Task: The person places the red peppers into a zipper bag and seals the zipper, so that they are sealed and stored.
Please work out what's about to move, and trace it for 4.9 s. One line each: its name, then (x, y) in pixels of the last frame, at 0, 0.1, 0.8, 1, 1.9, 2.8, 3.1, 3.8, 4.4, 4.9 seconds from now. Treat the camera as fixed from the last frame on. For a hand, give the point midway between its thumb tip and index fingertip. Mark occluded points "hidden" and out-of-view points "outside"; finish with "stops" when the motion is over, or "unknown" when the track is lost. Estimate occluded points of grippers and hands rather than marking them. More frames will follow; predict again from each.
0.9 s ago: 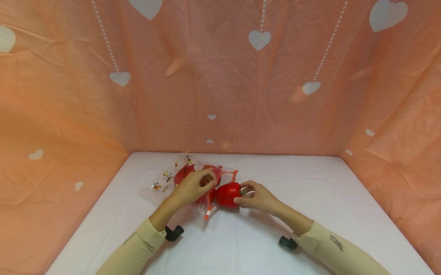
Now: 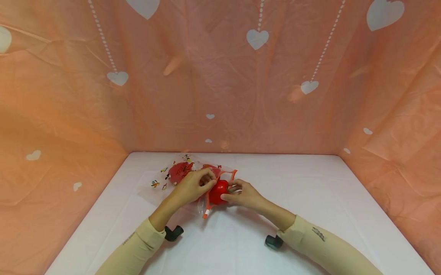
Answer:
red bell pepper: (218, 192) (218, 192) (214, 191) (212, 190) (210, 190) (204, 192) (204, 193) (199, 192) stops
left hand: (213, 184) (213, 183) (213, 183) (213, 183) (213, 183) (213, 184) (214, 186) (208, 195) (200, 209) (196, 217)
right hand: (222, 192) (221, 191) (219, 192) (218, 193) (216, 192) (209, 193) (213, 195) (220, 203) (215, 216) (209, 221)

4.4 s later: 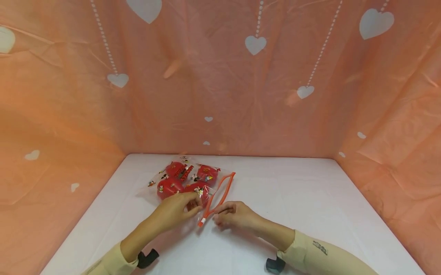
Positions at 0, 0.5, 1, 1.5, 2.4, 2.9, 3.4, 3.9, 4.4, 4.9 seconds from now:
left hand: (198, 210) (193, 218) (190, 226) (191, 227) (195, 225) stops
right hand: (212, 217) (206, 222) (203, 222) (200, 224) (198, 221) (198, 220) (198, 221) (202, 216) (208, 207) (213, 199)

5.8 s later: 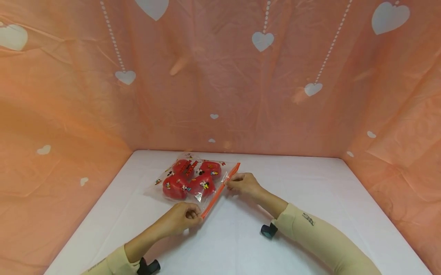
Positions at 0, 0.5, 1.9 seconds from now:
right hand: (224, 185) (226, 179) (233, 162)

